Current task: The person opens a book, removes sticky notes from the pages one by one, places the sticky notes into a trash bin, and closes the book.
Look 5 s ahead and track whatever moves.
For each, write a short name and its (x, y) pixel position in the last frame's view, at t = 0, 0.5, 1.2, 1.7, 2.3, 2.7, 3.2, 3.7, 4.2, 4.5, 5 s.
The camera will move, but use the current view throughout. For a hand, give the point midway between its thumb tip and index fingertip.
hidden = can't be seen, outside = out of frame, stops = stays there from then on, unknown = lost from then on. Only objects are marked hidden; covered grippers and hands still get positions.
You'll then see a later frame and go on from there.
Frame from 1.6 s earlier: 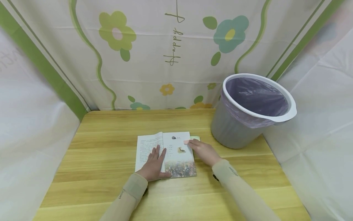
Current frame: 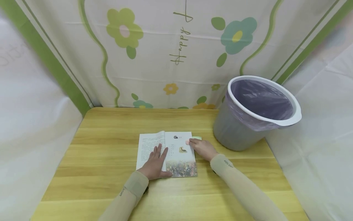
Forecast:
pink sticky note strip: (190, 142) (191, 142) (193, 139) (197, 127) (217, 118) (248, 101) (263, 94) (261, 97) hidden hidden hidden
right hand: (191, 145) (196, 145) (199, 139) (203, 133) (225, 125) (257, 108) (275, 98) (272, 100) (269, 103) (272, 99) (275, 99)

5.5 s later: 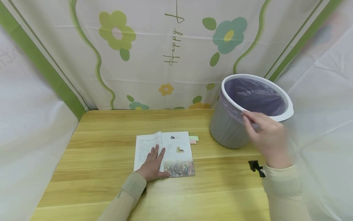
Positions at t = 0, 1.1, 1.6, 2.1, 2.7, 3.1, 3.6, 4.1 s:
right hand: (246, 114) (204, 153) (195, 160) (193, 162) (190, 162) (189, 163) (187, 164) (183, 163)

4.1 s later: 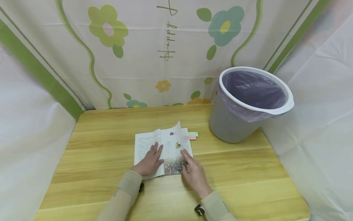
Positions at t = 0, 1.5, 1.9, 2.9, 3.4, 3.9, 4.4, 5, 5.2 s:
left hand: (162, 154) (147, 162) (137, 153) (145, 142) (148, 144) (152, 148) (160, 151) (162, 153) (163, 154)
right hand: (182, 160) (159, 161) (154, 167) (148, 173) (149, 172) (172, 154) (177, 155) stops

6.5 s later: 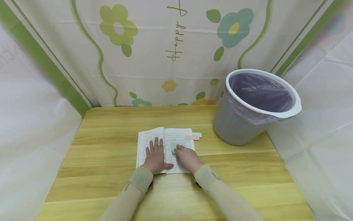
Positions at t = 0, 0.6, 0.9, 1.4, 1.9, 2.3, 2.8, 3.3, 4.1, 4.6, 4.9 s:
pale green square sticky note: (177, 145) (178, 145) (178, 145) (178, 145) (181, 142) (185, 139) (196, 134) (208, 130) (246, 121) (274, 111) (283, 102)
right hand: (175, 153) (176, 152) (177, 150) (179, 148) (183, 145) (188, 140) (200, 136) (214, 131) (256, 124) (288, 112) (297, 104)

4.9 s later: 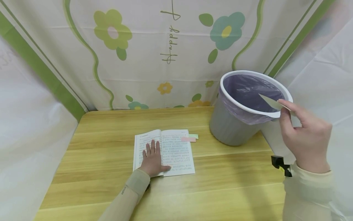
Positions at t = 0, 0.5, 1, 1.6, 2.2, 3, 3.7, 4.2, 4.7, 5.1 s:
pale green square sticky note: (273, 103) (272, 95) (264, 91) (252, 94) hidden hidden hidden hidden hidden hidden
right hand: (287, 104) (287, 94) (276, 90) (260, 93) (258, 96) (265, 85) (245, 103) (227, 120) (215, 133) (207, 147)

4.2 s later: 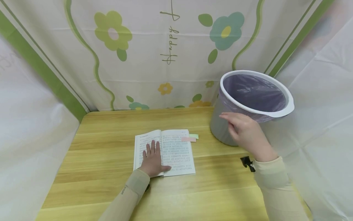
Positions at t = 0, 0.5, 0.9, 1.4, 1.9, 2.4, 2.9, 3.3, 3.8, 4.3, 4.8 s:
pink sticky note strip: (189, 139) (189, 139) (189, 139) (189, 139) (189, 139) (188, 139) (186, 139) (186, 139) (186, 139) (188, 139) (195, 136)
right hand: (227, 120) (215, 133) (207, 147) (203, 155) (200, 148) (195, 142) (190, 142) (191, 141) (191, 140) (194, 140) (201, 138)

